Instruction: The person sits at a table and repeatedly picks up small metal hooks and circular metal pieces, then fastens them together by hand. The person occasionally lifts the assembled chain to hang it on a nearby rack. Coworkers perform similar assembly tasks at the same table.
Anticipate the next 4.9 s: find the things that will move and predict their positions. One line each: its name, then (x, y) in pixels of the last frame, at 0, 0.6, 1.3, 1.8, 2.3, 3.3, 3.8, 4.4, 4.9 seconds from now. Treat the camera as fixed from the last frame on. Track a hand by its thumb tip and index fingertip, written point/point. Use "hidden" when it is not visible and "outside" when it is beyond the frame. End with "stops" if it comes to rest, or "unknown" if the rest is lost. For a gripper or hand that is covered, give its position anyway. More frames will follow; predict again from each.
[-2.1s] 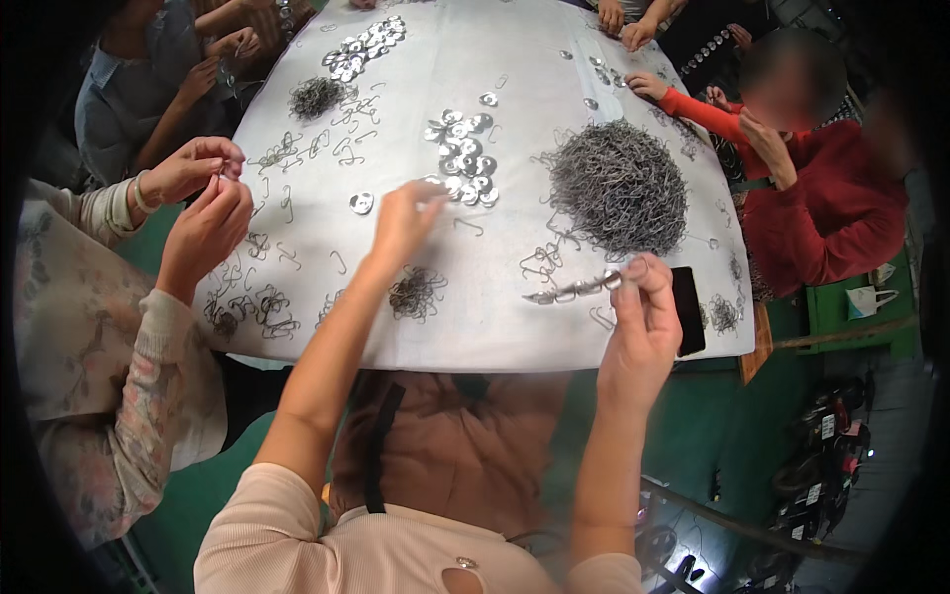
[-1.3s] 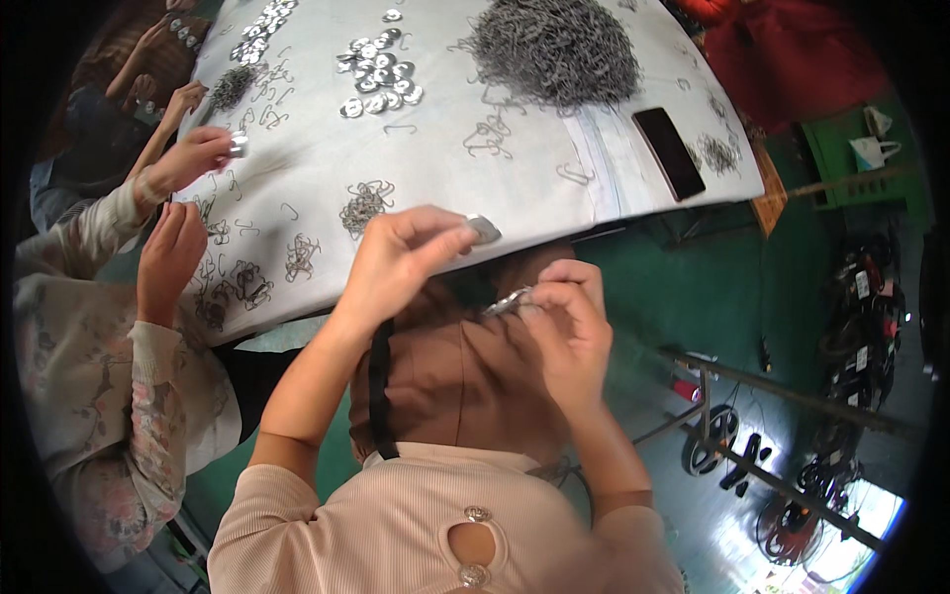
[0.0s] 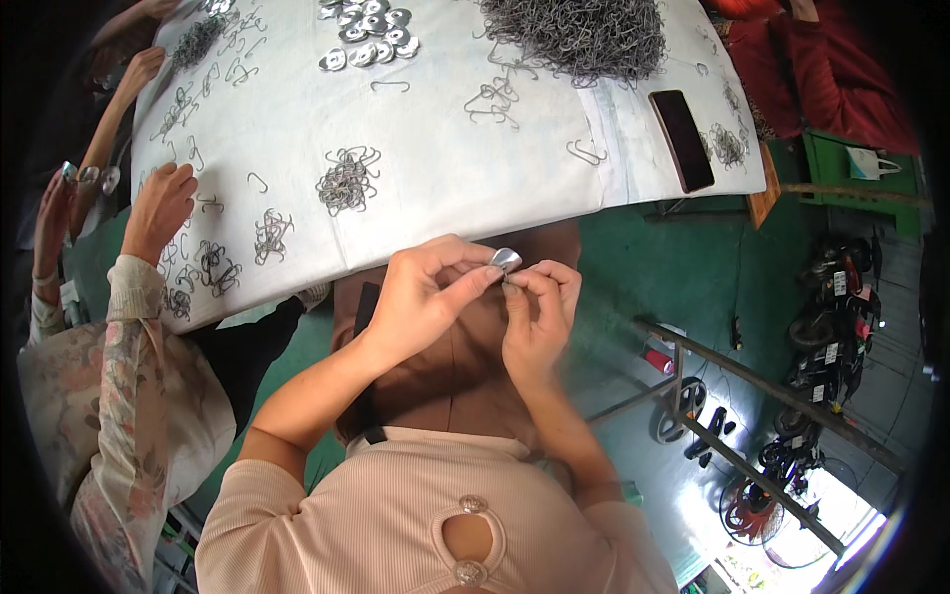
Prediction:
chain of metal discs and hooks: (499, 275) (488, 277) (474, 279) (476, 276) (493, 266) (482, 264) (481, 261) (461, 264) (465, 265)
shiny metal disc: (505, 258) (504, 263) (489, 272) (492, 265) hidden hidden hidden hidden hidden
shiny metal disc: hidden hidden hidden hidden hidden (489, 241) (489, 239) (479, 256) (481, 259)
small wire hook: hidden hidden (510, 116) (522, 226) (527, 262) hidden hidden hidden hidden
small wire hook: hidden hidden hidden hidden hidden hidden hidden (500, 89) (523, 135)
left hand: (491, 275)/(500, 255) (488, 278)/(493, 260) (475, 285)/(479, 269) (471, 283)/(477, 263) (444, 210)/(451, 197) (472, 251)/(474, 241) (471, 251)/(468, 239) (468, 267)/(465, 258) (467, 271)/(468, 254)
right hand: (505, 282)/(512, 278) (512, 281)/(527, 271) (514, 116)/(519, 114) (523, 231)/(522, 225) (524, 274)/(531, 268) (492, 266)/(499, 261) (491, 266)/(498, 263) (502, 94)/(513, 94) (524, 135)/(521, 136)

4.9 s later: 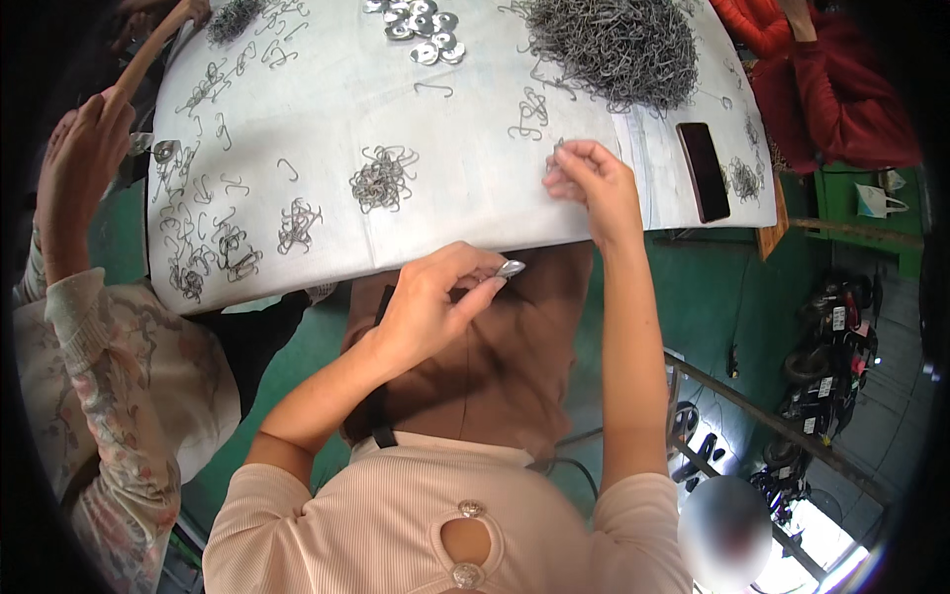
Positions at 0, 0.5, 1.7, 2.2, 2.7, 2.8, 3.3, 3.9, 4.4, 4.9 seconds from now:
chain of metal discs and hooks: (494, 273) (515, 276) (515, 274) (512, 261) (505, 276) (501, 282) (503, 275) (515, 275) (518, 269) (507, 269)
shiny metal disc: hidden hidden (524, 254) (527, 248) (525, 271) (521, 277) (518, 269) (527, 266) hidden hidden
shiny metal disc: hidden hidden hidden hidden hidden hidden hidden hidden (450, 54) (495, 205)
small wire hook: (557, 151) (546, 257) hidden hidden hidden hidden hidden hidden hidden hidden
small wire hook: hidden hidden hidden hidden (519, 127) (515, 117) (559, 178) (551, 257) (560, 276) hidden
left hand: (495, 280)/(498, 263) (509, 284)/(510, 266) (505, 269)/(512, 254) (509, 265)/(520, 249) (508, 287)/(513, 272) (504, 290)/(514, 272) (499, 283)/(505, 268) (511, 281)/(510, 268) (459, 64)/(450, 54) (504, 186)/(499, 190)
right hand: (558, 152)/(554, 152) (544, 262)/(550, 258) (520, 279)/(527, 274) (523, 268)/(532, 267) (519, 118)/(536, 121) (508, 119)/(527, 122) (556, 186)/(560, 176) (545, 273)/(568, 241) (549, 288)/(591, 272) (523, 277)/(546, 258)

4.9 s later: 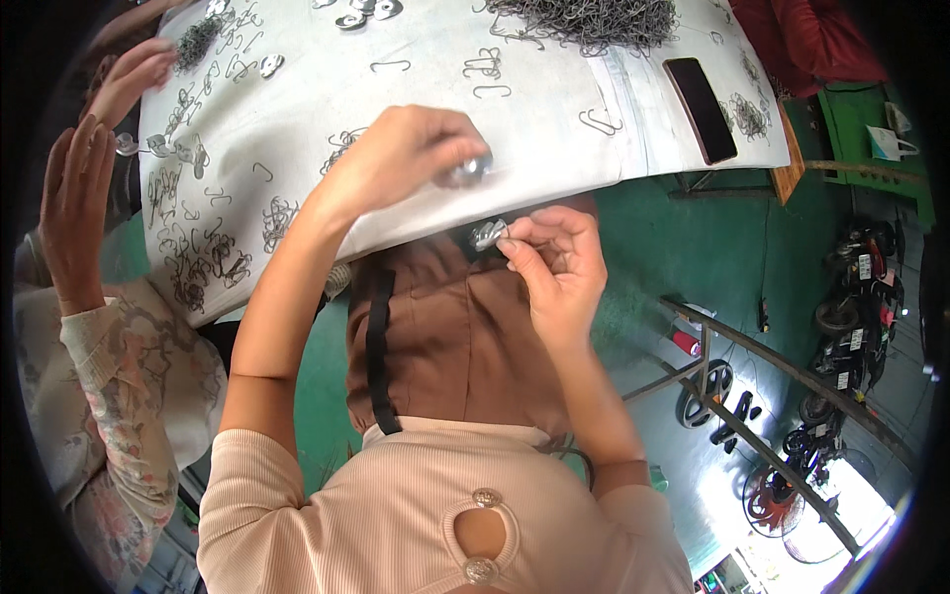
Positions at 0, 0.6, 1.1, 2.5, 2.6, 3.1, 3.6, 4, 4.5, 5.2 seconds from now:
chain of metal discs and hooks: (490, 233) (493, 239) (477, 248) (485, 227) (492, 228) (492, 225) (488, 226) (482, 233) (475, 230) (492, 224)
shiny metal disc: (471, 168) (497, 218) (491, 242) hidden hidden hidden hidden hidden hidden hidden
shiny metal disc: hidden hidden hidden hidden hidden (459, 121) (497, 208) (502, 223) (491, 222) (504, 215)
small wire hook: hidden hidden (498, 51) (527, 220) (527, 220) hidden hidden hidden hidden hidden
small wire hook: hidden hidden hidden hidden hidden hidden hidden (495, 64) (513, 121) (519, 193)
left hand: (476, 147)/(474, 152) (490, 236)/(501, 210) (481, 259)/(493, 238) (420, 119)/(427, 94) (373, 56)/(372, 37) (440, 134)/(438, 124) (478, 227)/(483, 204) (487, 237)/(488, 224) (474, 238)/(473, 224) (489, 235)/(485, 220)
right hand: (508, 240)/(532, 217) (500, 243)/(517, 217) (494, 54)/(521, 57) (521, 234)/(532, 229) (522, 234)/(532, 229) (511, 239)/(522, 226) (498, 232)/(511, 225) (498, 66)/(506, 63) (520, 127)/(516, 125) (519, 203)/(522, 200)

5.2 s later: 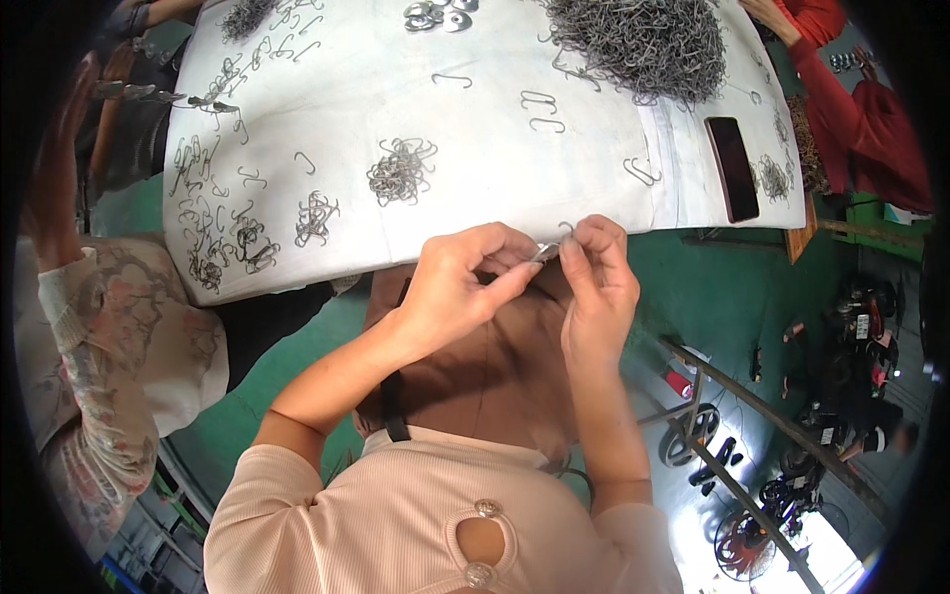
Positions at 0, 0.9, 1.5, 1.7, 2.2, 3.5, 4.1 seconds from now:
chain of metal discs and hooks: (533, 258) (529, 252) (494, 246) (512, 256) (511, 253) (527, 251) (514, 259)
shiny metal disc: hidden (512, 163) (528, 242) (533, 250) (527, 247) hidden hidden
shiny metal disc: hidden hidden hidden hidden hidden (431, 3) (525, 240)
small wire hook: (563, 233) (546, 248) hidden hidden hidden hidden hidden
small wire hook: (537, 97) (537, 97) (537, 97) (539, 94) (566, 151) (547, 250) hidden
left hand: (528, 268)/(526, 253) (494, 166)/(493, 162) (512, 253)/(514, 238) (514, 265)/(515, 251) (512, 261)/(510, 248) (440, 9)/outside (511, 245)/(523, 222)
right hand: (562, 243)/(565, 239) (543, 262)/(550, 257) (578, 172)/(587, 161) (547, 88)/(551, 88) (569, 159)/(568, 152) (540, 266)/(552, 258) (528, 263)/(538, 257)

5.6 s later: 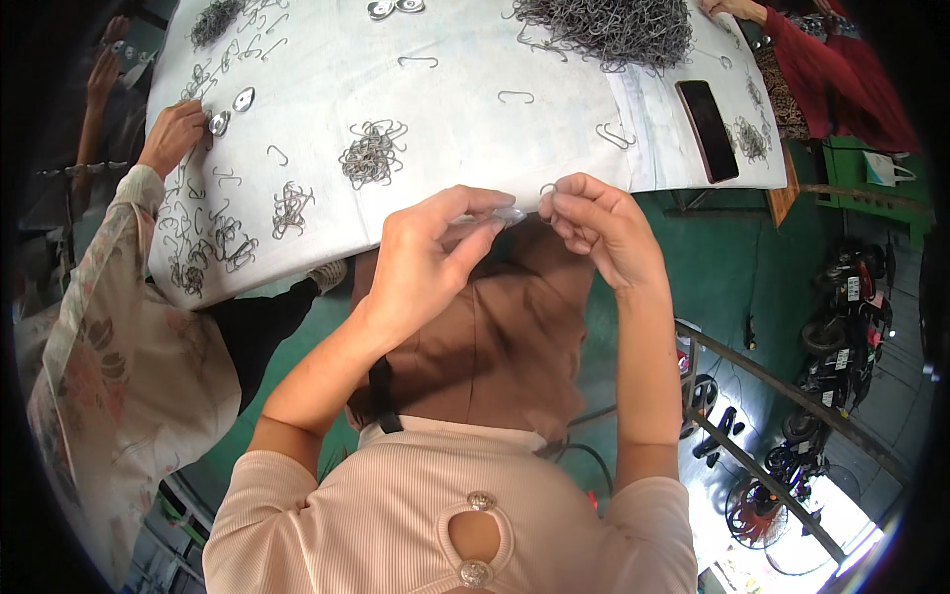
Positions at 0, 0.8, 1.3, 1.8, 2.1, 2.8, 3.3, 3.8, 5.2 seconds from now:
chain of metal discs and hooks: (487, 220) (491, 214) (524, 218) (491, 216) (468, 219) (474, 222) (502, 216) (529, 213) (512, 235)
shiny metal disc: hidden (381, 7) outside (545, 189) (517, 202) (518, 202) (535, 194) hidden hidden
shiny metal disc: hidden hidden hidden hidden hidden hidden hidden (410, 1) (535, 197)
small wire hook: (548, 193) (537, 199) (559, 209) hidden hidden hidden hidden hidden hidden
small wire hook: (515, 97) (515, 97) (515, 97) (515, 97) (515, 97) (558, 147) (544, 197) (570, 216) hidden
left hand: (486, 228)/(501, 200) (494, 208)/(498, 169) (392, 9)/(383, 7) (508, 213)/(509, 195) (488, 224)/(491, 205) (491, 230)/(490, 212) (499, 228)/(504, 206) (432, 26)/(436, 19) (524, 198)/(528, 175)
right hand: (558, 197)/(551, 195) (526, 220)/(536, 216) (541, 229)/(552, 226) (519, 222)/(528, 219) (562, 180)/(566, 177) (556, 159)/(553, 151) (546, 209)/(550, 207) (546, 232)/(565, 228) (522, 245)/(535, 238)

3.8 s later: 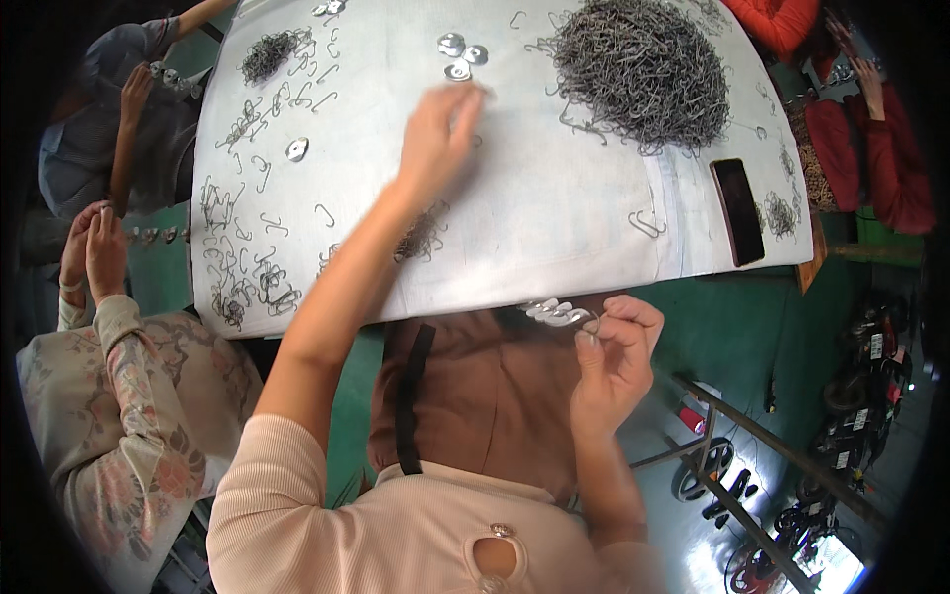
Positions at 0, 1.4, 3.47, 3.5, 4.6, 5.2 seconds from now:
chain of metal discs and hooks: (555, 312) (539, 328) (530, 320) (530, 321) (544, 313) (530, 319)
shiny metal disc: (457, 71) (562, 301) (543, 318) (542, 318) hidden hidden
shiny metal disc: hidden (465, 108) (465, 108) (465, 108) (473, 96) (475, 86)
left hand: (478, 102)/(482, 91) (552, 299)/(558, 276) (524, 327)/(533, 284) (524, 327)/(533, 284) (478, 96)/(463, 87) (479, 94)/(478, 78)
right hand: (569, 331)/(586, 329) (547, 338)/(559, 333) (568, 314)/(562, 313) (568, 314)/(561, 313) (558, 327)/(565, 322) (551, 332)/(557, 328)

